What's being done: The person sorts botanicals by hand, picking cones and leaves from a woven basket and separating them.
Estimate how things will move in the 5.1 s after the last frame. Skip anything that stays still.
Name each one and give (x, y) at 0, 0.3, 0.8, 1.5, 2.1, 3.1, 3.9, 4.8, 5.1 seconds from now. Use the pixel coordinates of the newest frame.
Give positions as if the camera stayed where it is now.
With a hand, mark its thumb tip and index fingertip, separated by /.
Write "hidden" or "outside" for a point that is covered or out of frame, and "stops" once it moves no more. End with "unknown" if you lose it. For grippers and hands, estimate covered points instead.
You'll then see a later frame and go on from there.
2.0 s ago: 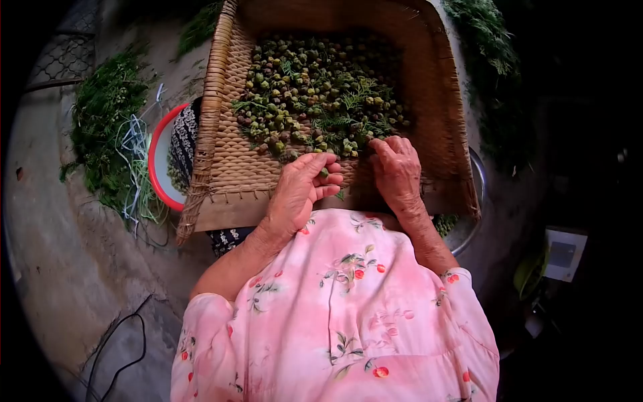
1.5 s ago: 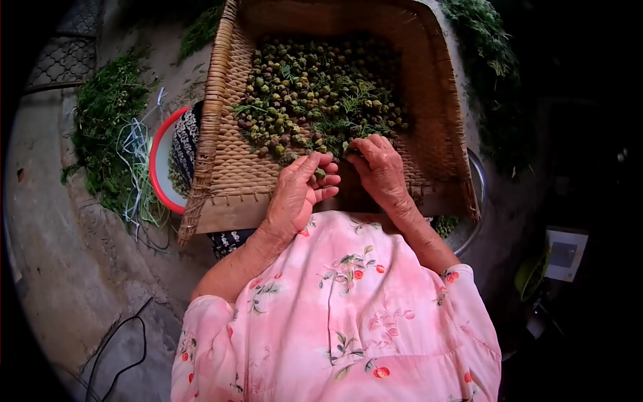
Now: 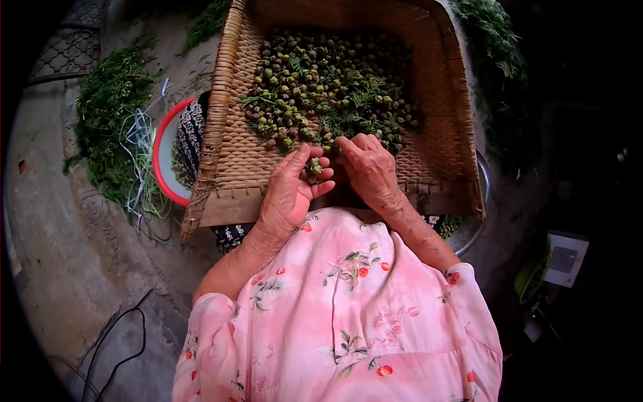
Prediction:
handful of green cones: (313, 168) (311, 166) (313, 164) (317, 168) (318, 168) (312, 167) (304, 166) (303, 169) (298, 167)
left hand: (301, 146)/(317, 153) (298, 146)/(314, 149) (300, 141)/(319, 148) (307, 143)/(324, 149) (306, 141)/(324, 146) (300, 143)/(318, 147) (289, 140)/(309, 142) (293, 146)/(306, 144) (284, 140)/(301, 142)
right hand: (344, 158)/(343, 145) (359, 147)/(360, 139) (380, 141)/(379, 134) (364, 138)/(362, 132) (350, 152)/(351, 144) (349, 133)/(345, 124) (325, 134)/(325, 122) (343, 131)/(336, 122) (310, 161)/(302, 153)

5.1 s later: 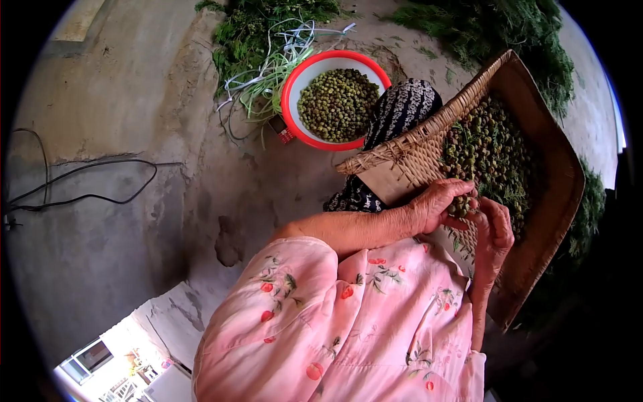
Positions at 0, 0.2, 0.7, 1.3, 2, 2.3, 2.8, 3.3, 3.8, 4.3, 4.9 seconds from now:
handful of green cones: (460, 206) (457, 207) (448, 193) (460, 209) (470, 221) (467, 213) (464, 205) (469, 213) (468, 206) (475, 219) (476, 223)
left hand: (471, 181)/(475, 192) (467, 184)/(471, 195) (452, 166)/(460, 176) (472, 184)/(474, 196) (486, 196)/(484, 210) (480, 190)/(480, 205) (476, 176)/(473, 192) (482, 198)/(486, 199) (479, 183)/(480, 197) (487, 196)/(487, 210) (487, 200)/(489, 209)
right hand: (478, 212)/(480, 203) (480, 209)/(481, 200) (509, 221)/(512, 215) (496, 239)/(503, 234) (499, 230)/(500, 227) (507, 231)/(508, 223) (507, 221)/(509, 213) (507, 225)/(514, 217) (487, 226)/(494, 221) (510, 237)/(520, 228) (502, 244)/(510, 229)

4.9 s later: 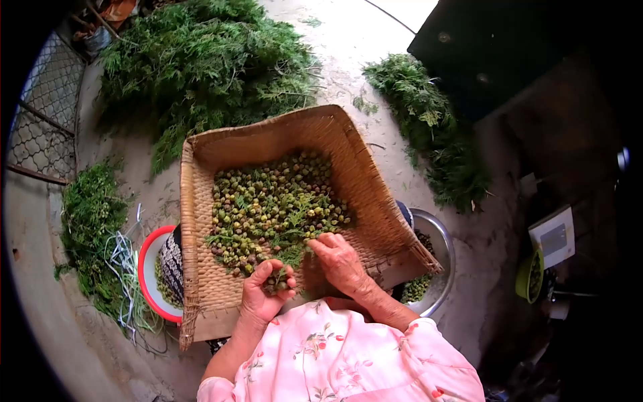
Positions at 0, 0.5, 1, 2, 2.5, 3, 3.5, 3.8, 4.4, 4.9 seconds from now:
handful of green cones: (276, 282) (285, 282) (288, 280) (278, 279) (277, 280) (266, 288) (140, 287) hidden hidden hidden
left hand: (265, 263)/(275, 263) (276, 261)/(288, 260) (281, 263)/(289, 258) (267, 259)/(282, 257) (265, 259)/(278, 263) (257, 265)/(269, 270) (120, 282)/(130, 276) (127, 294)/(134, 294) outside outside
right hand: (324, 256)/(313, 243) (298, 265)/(291, 250) (302, 269)/(293, 260) (307, 263)/(307, 249) (322, 249)/(316, 242) (300, 253)/(296, 249) (313, 243)/(310, 239) (309, 241)/(307, 236) (301, 230)/(296, 215) (352, 194)/(352, 184)

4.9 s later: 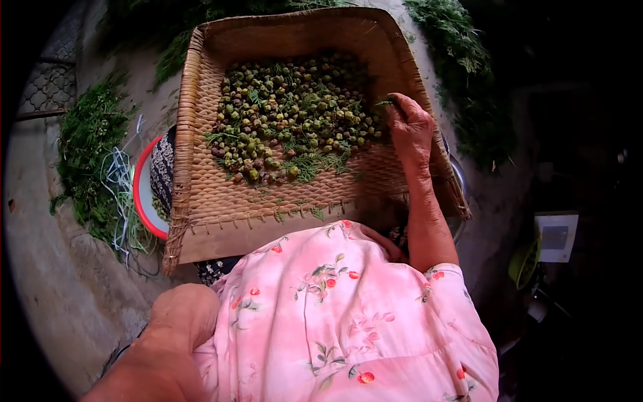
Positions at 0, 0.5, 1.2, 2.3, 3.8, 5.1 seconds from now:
right hand: (390, 105)/(392, 94) (388, 116)/(387, 101) (365, 160)/(359, 141) (360, 154)/(361, 142) (338, 154)/(340, 145) (338, 146)/(333, 137)

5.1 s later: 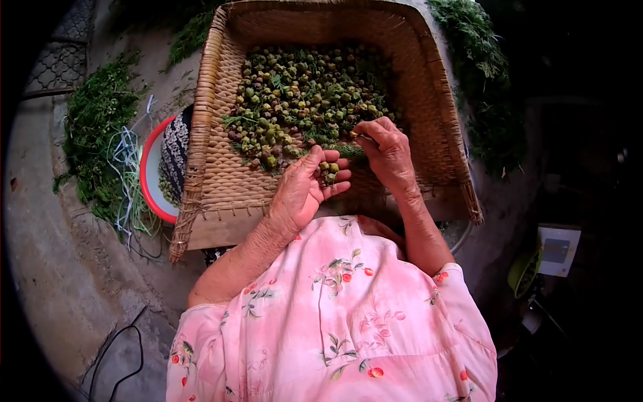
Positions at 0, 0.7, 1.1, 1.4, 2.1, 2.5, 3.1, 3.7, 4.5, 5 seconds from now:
handful of green cones: (328, 172) (328, 172) (323, 174) (323, 174) (323, 171) (326, 169) (324, 171) (321, 169) (311, 172) (314, 176)
left hand: (315, 147)/(334, 156) (313, 146)/(335, 155) (313, 145)/(332, 157) (313, 147)/(332, 157) (313, 147)/(333, 155) (313, 145)/(334, 152) (310, 144)/(331, 152) (304, 141)/(328, 150) (299, 143)/(316, 152) (306, 140)/(324, 148)
right hand: (361, 139)/(357, 130) (350, 151)/(350, 137) (390, 132)/(388, 125) (379, 135)/(377, 126) (374, 128)/(369, 121) (362, 162)/(363, 148) (363, 131)/(366, 121) (351, 133)/(345, 123) (348, 202)/(348, 195) (323, 187)/(321, 169)

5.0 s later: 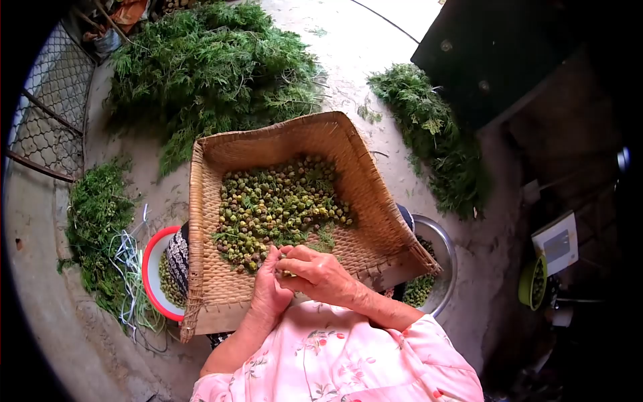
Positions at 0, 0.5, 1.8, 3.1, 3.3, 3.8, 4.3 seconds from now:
handful of green cones: (284, 271) (136, 280) hidden hidden hidden hidden hidden
left hand: (273, 246)/(288, 249) (115, 266)/(123, 265) (167, 289)/(176, 283) (193, 330)/(181, 326) (195, 327)/(182, 324) (192, 326)/(181, 324) (241, 333)/(235, 333)
right hand: (286, 278)/(281, 266) (274, 207)/(277, 183) (284, 196)/(288, 186) (286, 191)/(290, 181) stops

